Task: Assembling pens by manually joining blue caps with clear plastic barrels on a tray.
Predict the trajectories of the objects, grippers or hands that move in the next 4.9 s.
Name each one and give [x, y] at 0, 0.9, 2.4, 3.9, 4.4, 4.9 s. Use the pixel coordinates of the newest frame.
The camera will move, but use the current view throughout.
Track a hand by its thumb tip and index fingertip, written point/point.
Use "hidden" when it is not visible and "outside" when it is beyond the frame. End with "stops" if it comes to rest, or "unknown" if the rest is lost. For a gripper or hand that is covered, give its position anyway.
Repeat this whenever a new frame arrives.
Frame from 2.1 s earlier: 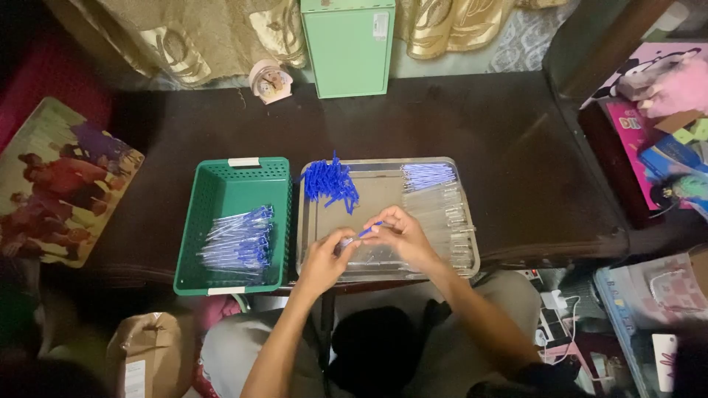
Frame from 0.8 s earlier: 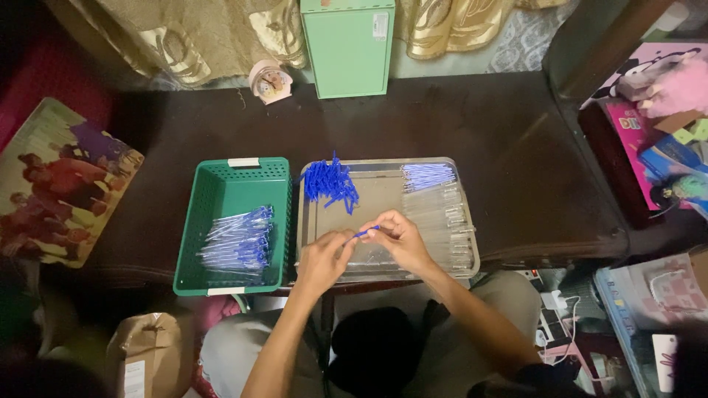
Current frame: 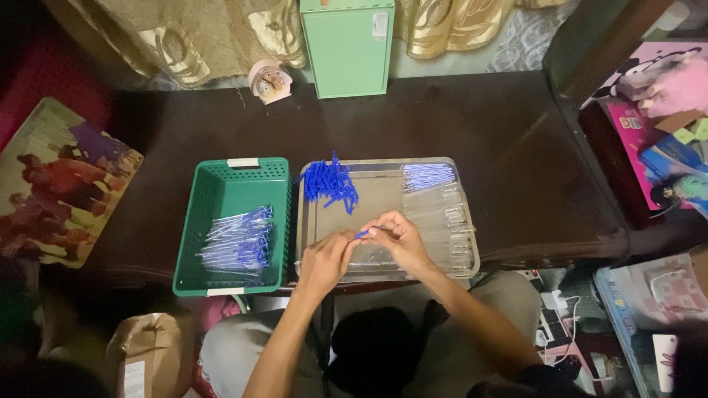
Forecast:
left hand: [358, 240]/[353, 241] [358, 246]/[350, 244] [237, 239]/[250, 230] unknown
right hand: [372, 230]/[377, 225] [360, 240]/[346, 229] [368, 237]/[358, 228] [389, 221]/[381, 222] [396, 215]/[389, 216] [395, 215]/[387, 216]

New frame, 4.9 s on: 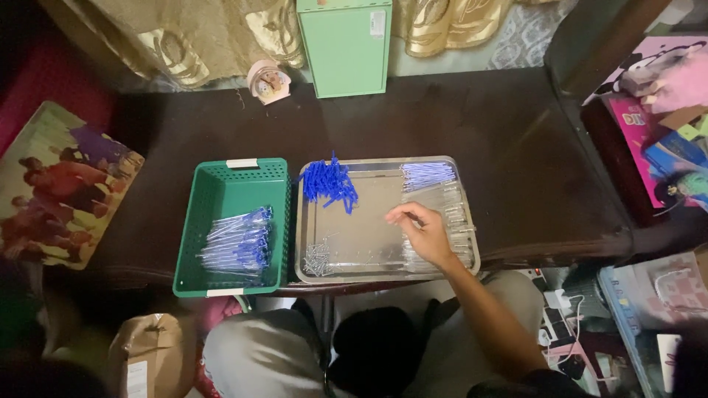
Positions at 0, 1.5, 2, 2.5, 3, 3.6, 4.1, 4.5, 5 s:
clear plastic pen barrel: hidden hidden hidden hidden [380, 233] [324, 230] [323, 226] [324, 228] [328, 233]
left hand: outside/[354, 373] [440, 241]/[439, 237] [442, 239]/[444, 234] [442, 238]/[444, 233] [376, 243]/[390, 232] [338, 232]/[341, 219] [334, 228]/[335, 219] [336, 230]/[336, 222] [342, 232]/[341, 221]
right hand: [396, 215]/[388, 215] [436, 191]/[433, 191] [435, 191]/[432, 192] [438, 192]/[434, 193] [428, 198]/[422, 195] [350, 261]/[340, 242] [349, 267]/[346, 254] [349, 266]/[353, 262] [349, 251]/[349, 246]

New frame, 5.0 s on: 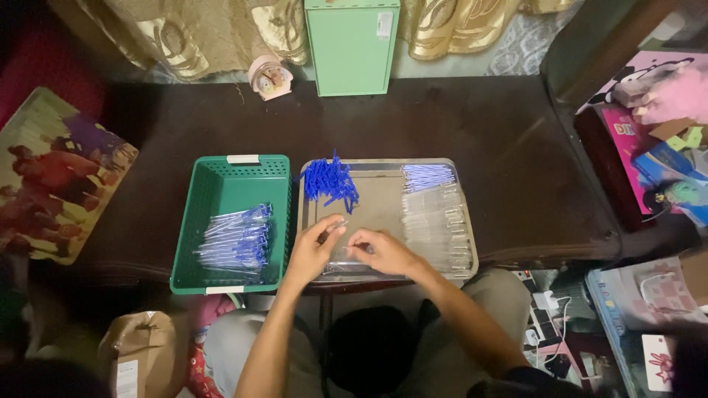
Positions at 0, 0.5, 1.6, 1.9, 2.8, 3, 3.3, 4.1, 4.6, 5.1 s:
clear plastic pen barrel: [330, 233] [335, 240] [338, 240] stops
small metal spring: [347, 247] [355, 230] hidden hidden hidden hidden hidden hidden hidden hidden
left hand: [344, 232]/[344, 221] [347, 234]/[353, 229] [354, 237]/[352, 231] [352, 235]/[355, 229] [354, 235]/[356, 231] [354, 237]/[355, 233] [352, 236]/[357, 229] [354, 238]/[360, 231] [358, 242]/[365, 236] [359, 241]/[364, 234]
right hand: [351, 252]/[350, 246] [362, 236]/[358, 229] [366, 233]/[357, 218] [386, 209]/[377, 198] [432, 176]/[434, 173] [435, 180]/[433, 172] [435, 180]/[431, 170] [383, 229]/[381, 228] [377, 237]/[371, 229] [376, 236]/[373, 216]

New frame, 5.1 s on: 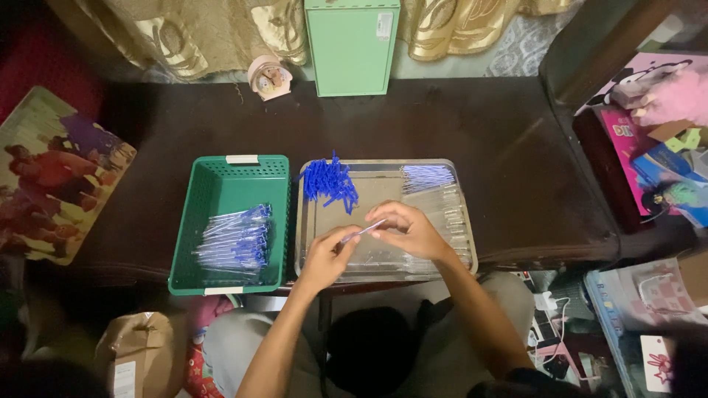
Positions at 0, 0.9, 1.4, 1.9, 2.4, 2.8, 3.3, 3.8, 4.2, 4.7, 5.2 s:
clear plastic pen barrel: [340, 243] [326, 236] [324, 234] [324, 234] [327, 237] [333, 240] [336, 246] stops
blue pen cap: hidden hidden [349, 195] [349, 195] [360, 196] [371, 222] [369, 230] [367, 231] [363, 237] [360, 244] [355, 240]
left hand: [357, 241]/[363, 234] [337, 229]/[344, 226] [337, 229]/[339, 219] [338, 227]/[339, 218] [343, 229]/[343, 223] [348, 234]/[350, 229] [354, 242]/[355, 236] [352, 242]/[351, 237] [353, 244]/[350, 242] [352, 249]/[356, 244] [348, 244]/[353, 241]
right hand: [375, 236]/[371, 216] [366, 205]/[366, 196] [343, 197]/[350, 194] [344, 199]/[349, 198] [357, 200]/[358, 197] [370, 224]/[366, 220] [366, 233]/[362, 231] [365, 234]/[358, 231] [358, 239]/[353, 221] [346, 254]/[341, 223] [350, 245]/[343, 216]

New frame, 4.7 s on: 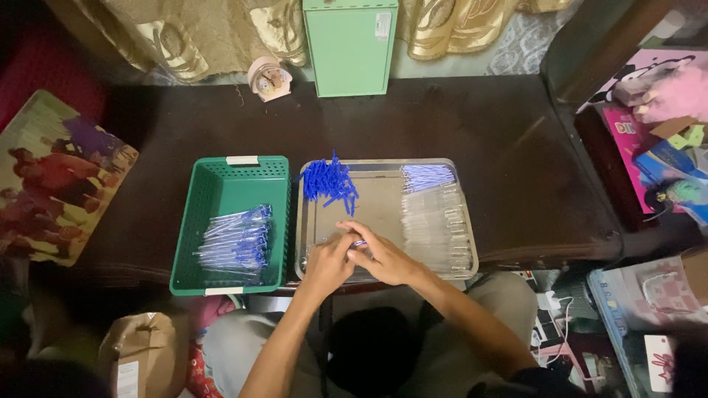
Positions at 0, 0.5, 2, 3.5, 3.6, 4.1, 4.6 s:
clear plastic pen barrel: [345, 248] [341, 244] [236, 205] stops
blue pen cap: [361, 243] [356, 239] [250, 195] stops
left hand: [354, 248]/[357, 244] [349, 243]/[354, 240] [239, 249]/[252, 228] [442, 249]/[437, 239] [439, 251]/[437, 238] [436, 260]/[438, 250] [440, 261]/[440, 250]
right hand: [347, 253]/[342, 222] [351, 244]/[344, 215] [405, 203]/[404, 180] [432, 186]/[430, 179] stops

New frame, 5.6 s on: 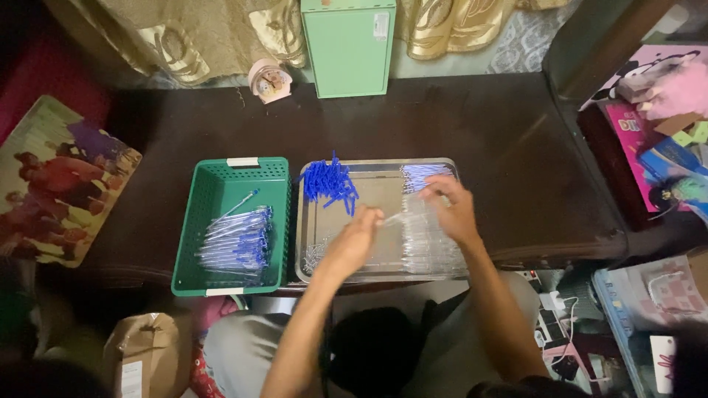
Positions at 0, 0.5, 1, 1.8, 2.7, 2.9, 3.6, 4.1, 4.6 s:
clear plastic pen barrel: [387, 221] [331, 231] [328, 230] [328, 231] [331, 232] [331, 233] [336, 242] stops
small metal spring: hidden hidden hidden hidden hidden [354, 262] [365, 226] [360, 231] [356, 232]
left hand: [374, 222]/[383, 221] [339, 230]/[341, 227] [332, 228]/[336, 222] [333, 229]/[337, 224] [337, 231]/[341, 226] [338, 232]/[342, 227] [346, 240]/[351, 230] [354, 245]/[358, 236] [354, 244]/[357, 237]
right hand: [422, 194]/[423, 182] [361, 257]/[349, 240] [362, 268]/[360, 257] [363, 267]/[370, 267] [361, 264]/[362, 265] [360, 264]/[361, 266] [368, 229]/[364, 224] [364, 232]/[365, 227] [361, 236]/[359, 229]

